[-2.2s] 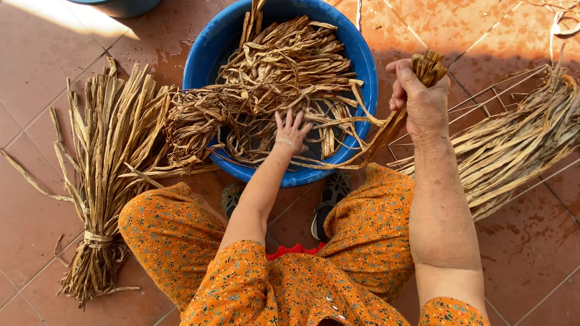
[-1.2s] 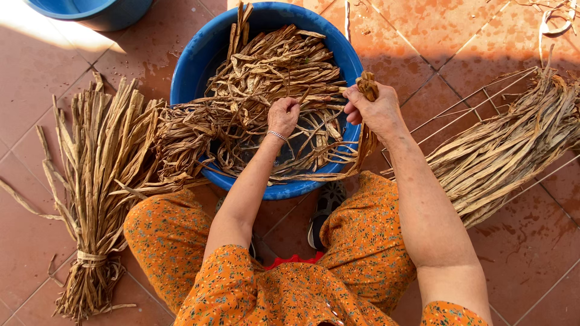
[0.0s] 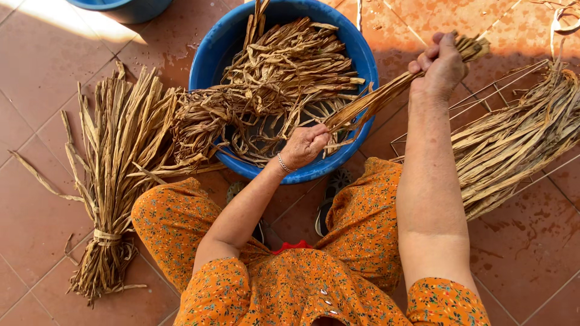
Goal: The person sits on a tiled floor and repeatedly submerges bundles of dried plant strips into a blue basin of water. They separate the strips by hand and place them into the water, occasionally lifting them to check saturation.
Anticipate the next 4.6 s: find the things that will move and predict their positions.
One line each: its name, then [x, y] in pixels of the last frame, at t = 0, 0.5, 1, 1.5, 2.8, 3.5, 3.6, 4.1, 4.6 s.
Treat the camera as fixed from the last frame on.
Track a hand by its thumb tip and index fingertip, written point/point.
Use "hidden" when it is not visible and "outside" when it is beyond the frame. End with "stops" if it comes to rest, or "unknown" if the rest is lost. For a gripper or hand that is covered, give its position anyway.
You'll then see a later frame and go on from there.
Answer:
bunch of wet plant strips: [385, 94] [406, 113] [402, 104] [384, 102] [351, 106] [355, 106] [364, 85] [395, 95] [414, 116]
left hand: [324, 137]/[324, 141] [296, 160]/[296, 161] [263, 153]/[264, 148] [311, 119]/[312, 110] [328, 77]/[331, 78] [349, 87]/[353, 94] [351, 95]/[354, 103] [339, 139]/[338, 145] [308, 168]/[307, 170]
right hand: [455, 34]/[440, 40] [514, 60]/[502, 65] [455, 50]/[443, 56] [393, 56]/[386, 60] [333, 65]/[331, 61] [370, 41]/[363, 46] [384, 36]/[375, 42] [459, 41]/[448, 42] [513, 82]/[506, 77]

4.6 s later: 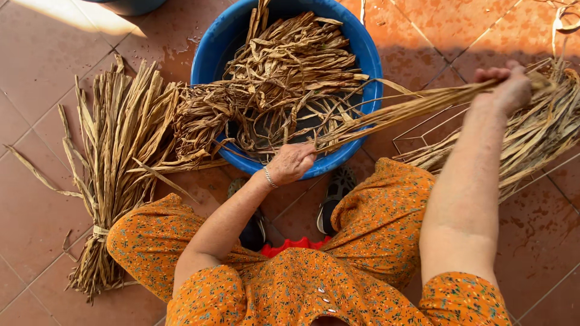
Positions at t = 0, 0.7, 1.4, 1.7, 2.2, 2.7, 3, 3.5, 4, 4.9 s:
bunch of wet plant strips: [417, 106] [419, 107] [382, 112] [387, 122] [356, 105] [350, 98] [371, 80] [396, 91] [416, 103] [385, 100]
left hand: [309, 158]/[308, 160] [275, 138]/[277, 133] [305, 110]/[302, 108] [314, 104]/[311, 103] [317, 97]/[319, 101] [343, 65]/[350, 62] [354, 85]/[361, 87] [330, 129]/[333, 134] [294, 142]/[298, 144] [315, 119]/[322, 108]
right hand: [518, 73]/[511, 68] [518, 62]/[501, 62] [390, 61]/[388, 65] [385, 73]/[382, 79] [347, 60]/[345, 59] [349, 44]/[343, 50] [396, 26]/[385, 35] [465, 38]/[455, 40] [521, 66]/[511, 63] [389, 52]/[383, 53]

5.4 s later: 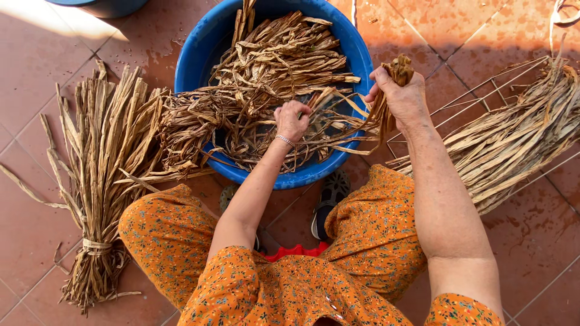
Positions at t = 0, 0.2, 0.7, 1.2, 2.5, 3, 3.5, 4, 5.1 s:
bunch of wet plant strips: [382, 116] [373, 124] [366, 118] [353, 105] [414, 112] [412, 120] [406, 129] [387, 119] [387, 89]
left hand: [305, 118]/[308, 115] [324, 99]/[319, 88] [332, 97]/[318, 87] [342, 69]/[349, 61] [300, 163]/[303, 168] [274, 146]/[277, 140] [321, 137]/[325, 130] [323, 112]/[318, 105] [379, 74]/[380, 87]
right hand: [374, 73]/[371, 80] [353, 81]/[357, 74] [346, 73]/[346, 68] [351, 56]/[347, 59] [521, 78]/[511, 76] [460, 66]/[449, 73] [437, 77]/[431, 85] [399, 74]/[397, 76] [414, 34]/[401, 45]

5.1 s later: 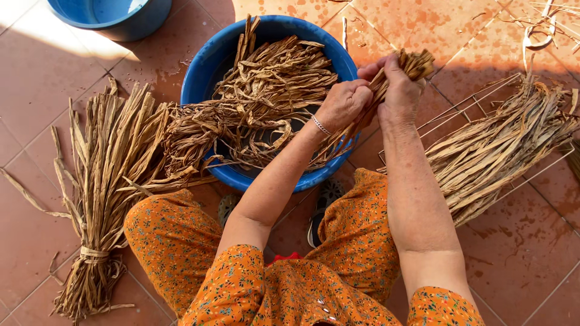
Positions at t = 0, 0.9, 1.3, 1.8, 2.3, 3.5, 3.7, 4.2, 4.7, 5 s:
bunch of wet plant strips: [370, 104] [371, 118] [390, 122] [398, 135] [400, 129] [371, 131] [360, 129] [339, 126] [336, 118] [361, 101]
left hand: [363, 91]/[364, 103] [317, 159]/[315, 163] [299, 172]/[299, 174] [272, 173]/[274, 175] [280, 165]/[278, 165] [269, 127]/[267, 130] [269, 103]/[266, 104] [306, 82]/[310, 74] [322, 83]/[334, 83] [328, 119]/[327, 133]
right hand: [390, 56]/[380, 65] [448, 62]/[437, 65] [485, 78]/[477, 79] [533, 105]/[527, 111] [507, 85]/[498, 89] [366, 73]/[364, 76] [338, 85]/[338, 82] [323, 84]/[322, 80] [334, 64]/[328, 69] [398, 42]/[392, 50]

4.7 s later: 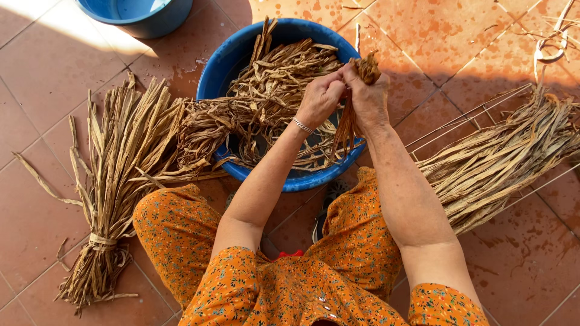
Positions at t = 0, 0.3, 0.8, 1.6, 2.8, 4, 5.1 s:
bunch of wet plant strips: [347, 118] [372, 104] [398, 125] [401, 110] [341, 120] [370, 107] [413, 132]
left hand: [336, 85]/[347, 86] [339, 120]/[337, 134] [294, 160]/[296, 164] [285, 173]/[289, 171] [326, 80]/[320, 70] [326, 136]/[328, 145] [283, 170]/[283, 171]
right hand: [349, 65]/[343, 71] [410, 49]/[404, 56] [480, 75]/[469, 82] [470, 66]/[451, 77] [330, 84]/[328, 77] [407, 57]/[405, 60] [521, 98]/[512, 99]

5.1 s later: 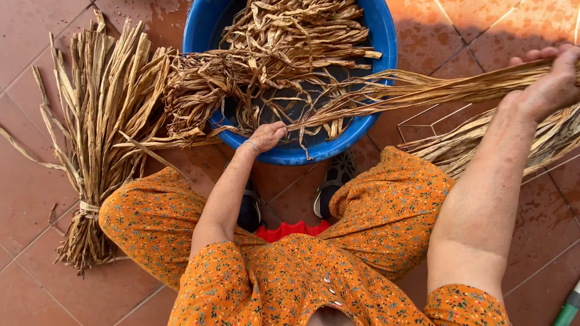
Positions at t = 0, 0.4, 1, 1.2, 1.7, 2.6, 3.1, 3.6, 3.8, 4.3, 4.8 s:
bunch of wet plant strips: [435, 91] [436, 65] [426, 41] [375, 29] [292, 125] [331, 74] [360, 9] [424, 10] [413, 28] [358, 97] outside
left hand: [284, 130]/[283, 132] [264, 90]/[264, 87] [345, 91]/[346, 81] [278, 66]/[275, 58] [260, 135]/[260, 128] [299, 124]/[286, 75] [304, 78]/[298, 81] outside outside [264, 48]/[262, 39] [564, 42]/outside
right hand: [574, 51]/[561, 53] outside/[577, 38] outside/[544, 4] outside [305, 110]/[307, 96] [339, 30]/[341, 30] unknown

